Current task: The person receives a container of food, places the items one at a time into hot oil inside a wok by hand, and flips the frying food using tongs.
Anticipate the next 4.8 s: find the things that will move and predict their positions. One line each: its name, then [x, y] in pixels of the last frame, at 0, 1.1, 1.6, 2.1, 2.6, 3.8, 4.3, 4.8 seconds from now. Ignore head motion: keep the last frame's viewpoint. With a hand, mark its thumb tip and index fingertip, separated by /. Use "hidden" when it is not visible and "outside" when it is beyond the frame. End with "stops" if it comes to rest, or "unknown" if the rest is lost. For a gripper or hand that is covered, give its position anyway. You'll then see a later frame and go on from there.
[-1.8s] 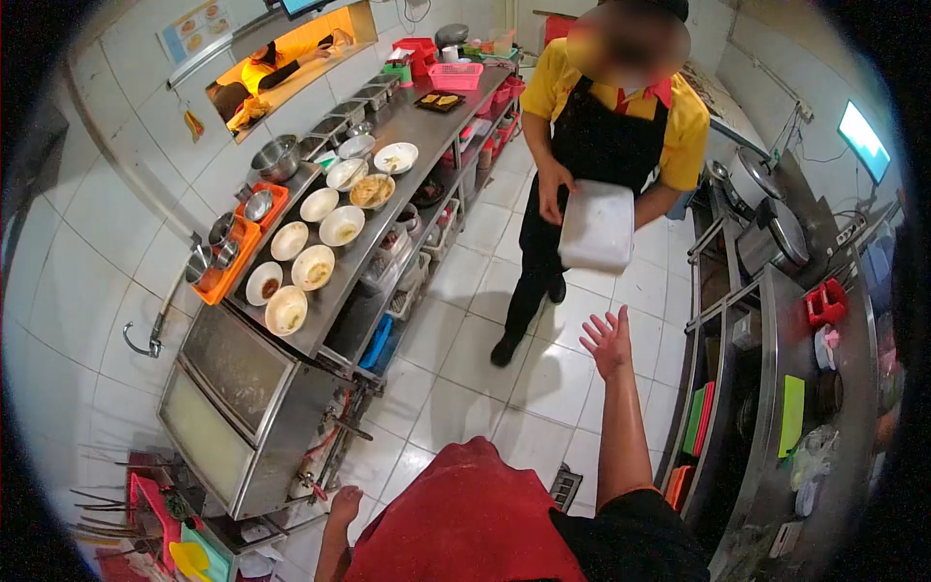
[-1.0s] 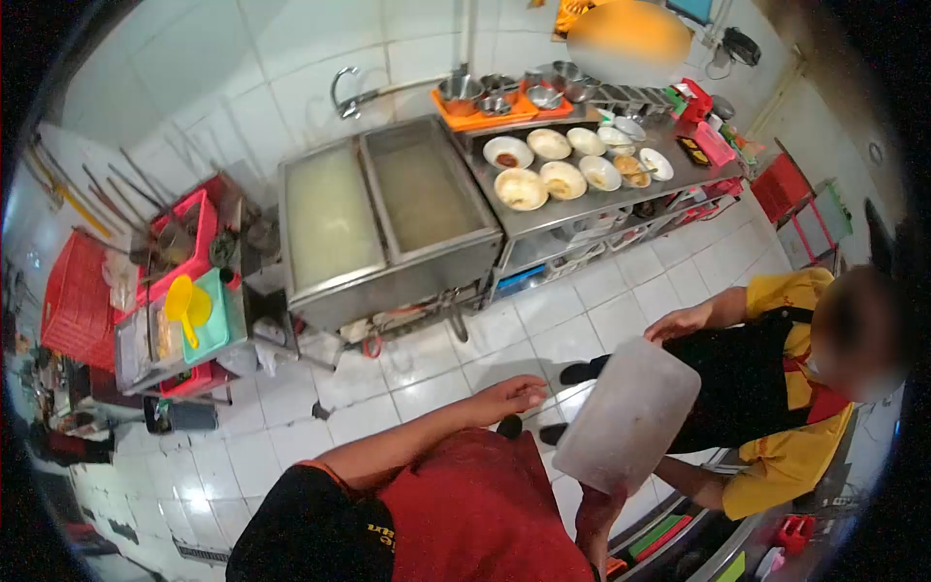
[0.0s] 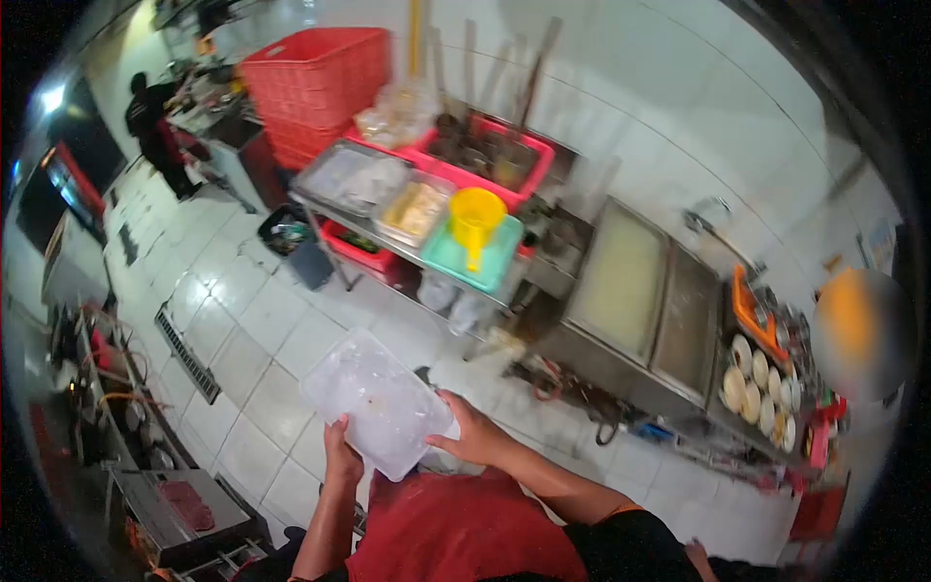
translucent plastic food container: [378, 407] [171, 253] [121, 279] [100, 264] [80, 264] [70, 294] stops
translucent plastic lid: [377, 402] [167, 250] [117, 278] [97, 262] [78, 263] [68, 295] stops
left hand: [341, 416]/[343, 399] [168, 275]/[174, 282] [125, 300]/[131, 303] [103, 285]/[111, 284] [80, 273]/[86, 274] [73, 294]/[76, 301] [70, 293]/[74, 300] [78, 292]/[81, 297]
right hand: [430, 439]/[443, 389] [201, 266]/[182, 242] [132, 277]/[122, 269] [103, 255]/[100, 253] [86, 257]/[82, 255] [71, 277]/[69, 284] stops

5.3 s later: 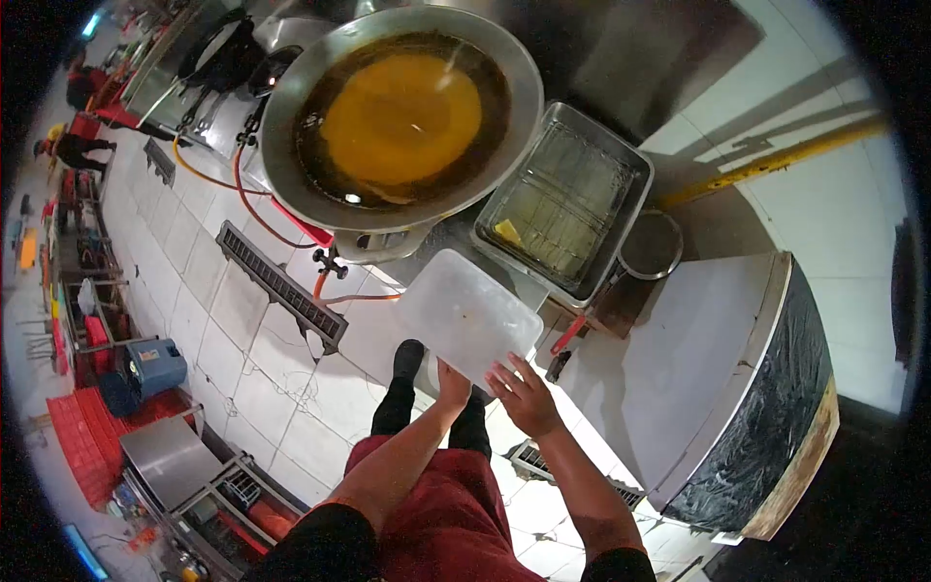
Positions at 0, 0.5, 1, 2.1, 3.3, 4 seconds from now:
translucent plastic food container: [468, 320] [473, 324] [480, 326] [489, 302] stops
translucent plastic lid: [468, 316] [468, 320] [475, 323] [778, 466] hidden hidden
white paper sheet: hidden hidden hidden [497, 307] [709, 416] [737, 461]
clear plastic wrap: hidden hidden hidden hidden [488, 294] [474, 281]
left hand: [469, 356]/[465, 341] [462, 347]/[450, 329] [488, 354]/[459, 330] [467, 290]/[456, 258] [483, 315]/[480, 283] [504, 309]/[499, 291]
right hand: [500, 389]/[491, 374] [516, 333]/[539, 324] [534, 320]/[550, 322] [733, 513]/[747, 509] [744, 457]/[747, 448] [750, 495]/[755, 495]

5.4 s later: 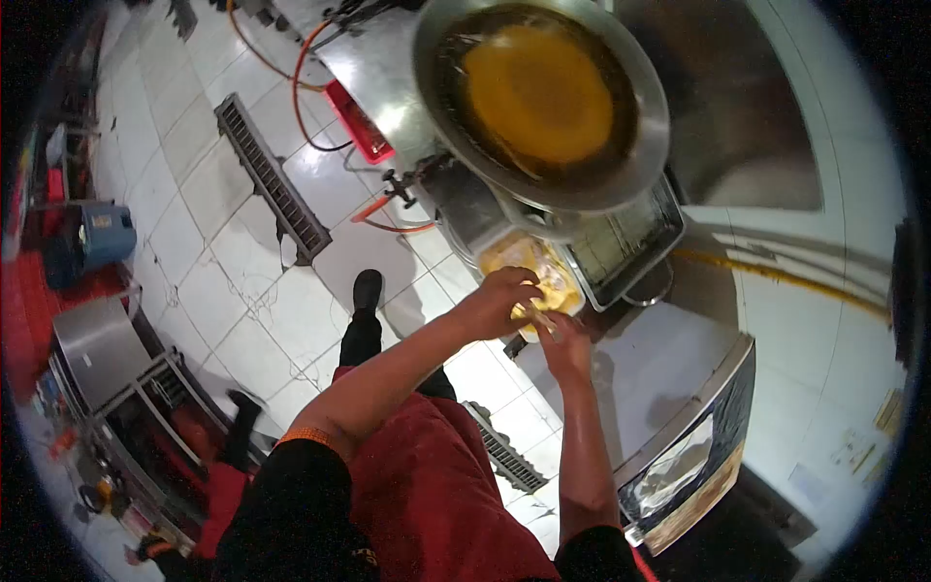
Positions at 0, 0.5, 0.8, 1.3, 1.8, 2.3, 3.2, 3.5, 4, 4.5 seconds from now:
folded yellow wonton: [538, 319] [667, 319] [681, 261] [588, 122] [580, 86] [584, 93] [566, 91] [544, 91] stops
left hand: [530, 312]/[540, 291] [386, 168]/[383, 169] [388, 171]/[393, 172] [380, 173]/[381, 166] [381, 172]/[383, 165] [383, 175]/[386, 165] [376, 172]/[377, 164] [300, 233]/[297, 227] [255, 360]/[257, 360] [275, 308]/[270, 303]
right hand: [538, 325]/[546, 312] [666, 334]/[680, 330] [685, 278]/[701, 269] [604, 133]/[625, 121] [596, 90]/[606, 85] [603, 96]/[610, 88] [579, 93]/[594, 92] [574, 99]/[587, 90] [686, 401]/[688, 398] [528, 388]/[532, 385]

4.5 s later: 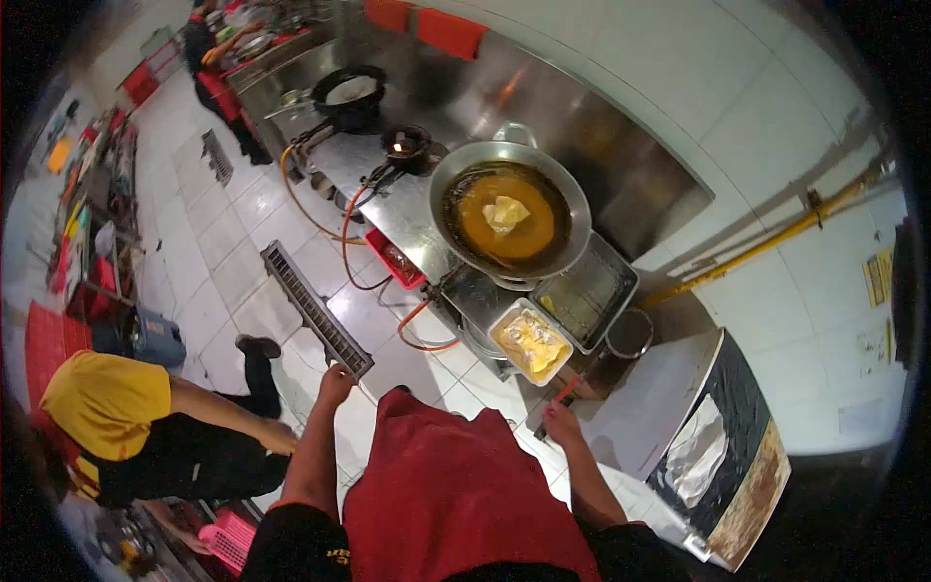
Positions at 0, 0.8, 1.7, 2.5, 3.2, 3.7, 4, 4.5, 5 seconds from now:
metal tongs: hidden hidden [254, 50] [254, 50] [254, 50] [248, 56] [213, 71] [129, 228] hidden
left hand: [353, 375]/[348, 374] [242, 419]/[243, 414] [161, 321]/[162, 327] [121, 220]/[120, 224] [133, 126]/[135, 126] [162, 124]/[162, 129] [175, 110]/[174, 114] [195, 120]/[195, 122] [201, 175]/[203, 174]
right hand: [542, 408]/[546, 408] [395, 318]/[402, 316] [151, 192]/[155, 192] [148, 129]/[148, 130] [233, 50]/[237, 49] [226, 57]/[228, 57] [190, 76]/[191, 77] [123, 217]/[121, 223] [121, 264]/[120, 269]

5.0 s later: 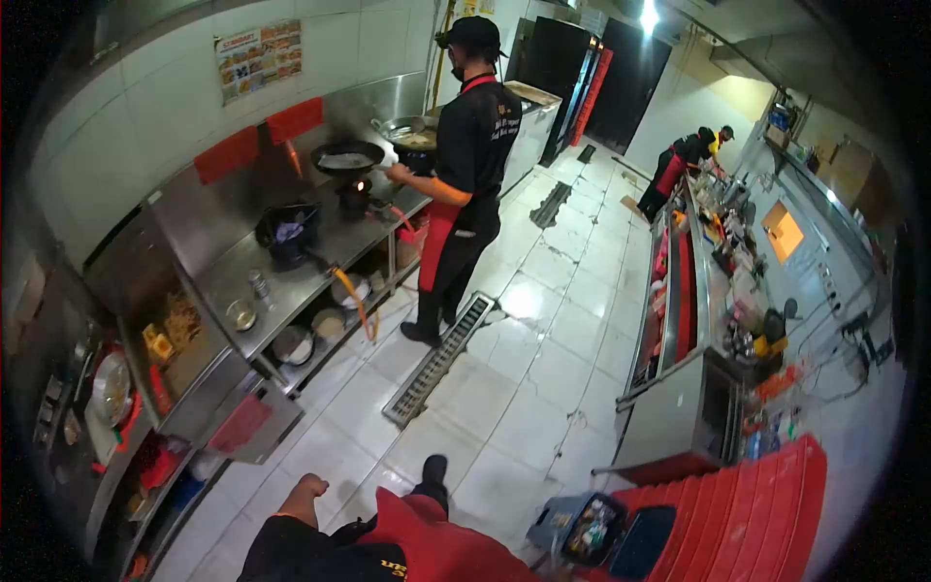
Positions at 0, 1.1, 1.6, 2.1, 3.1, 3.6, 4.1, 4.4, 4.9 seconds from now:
folded yellow wonton: hidden [421, 136] [421, 136] [421, 136] [433, 136] [435, 149] stops
metal tongs: hidden [642, 260] [583, 193] [489, 114] [435, 126] [429, 126] stops
left hand: [331, 480]/[325, 486] [486, 343]/[483, 348] [523, 197]/[520, 201] [540, 255]/[544, 258] [558, 202]/[560, 207] [525, 176]/[526, 177] [553, 200]/[555, 204] [547, 189]/[548, 192] [547, 178]/[548, 179]
right hand: [546, 553]/[551, 558] [642, 267]/[646, 273] [591, 194]/[595, 198] [508, 107]/[506, 106] [451, 108]/[446, 108] [444, 108]/[440, 108] stops

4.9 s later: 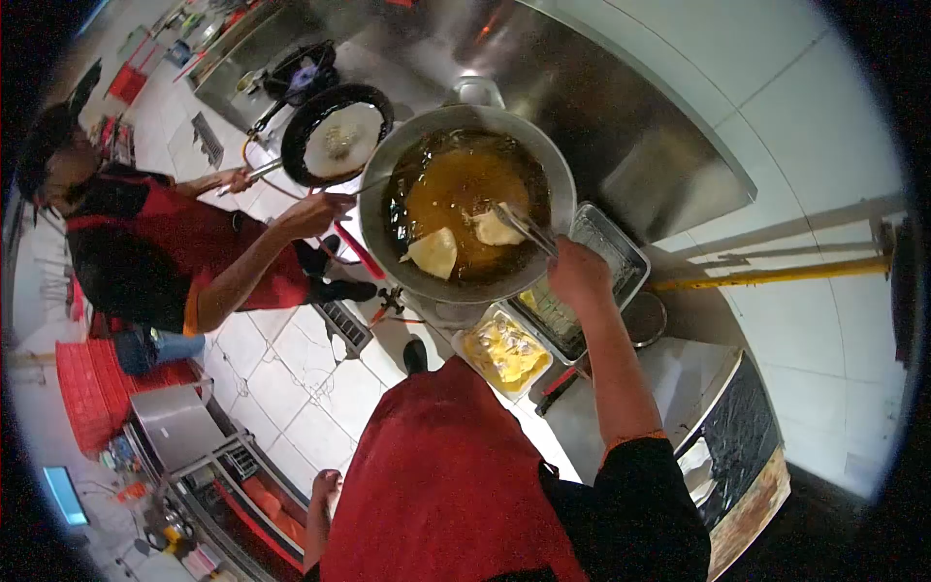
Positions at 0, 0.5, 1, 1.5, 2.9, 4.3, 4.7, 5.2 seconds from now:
metal tongs: [527, 228] [519, 242] [496, 253] [433, 258] [605, 307] [584, 312] stops
left hand: [336, 469]/[339, 470] [343, 468]/[345, 469] [331, 461]/[334, 460] [327, 477]/[330, 478] [490, 349]/[485, 319] [484, 343]/[478, 326] [483, 348]/[478, 337] [500, 356]/[493, 349]
right hand: [552, 257]/[560, 237] [543, 268]/[551, 248] [504, 284]/[522, 268] [435, 292]/[458, 274] [603, 336]/[614, 329] [541, 364]/[549, 358] [552, 372]/[558, 367] [539, 382]/[542, 376]

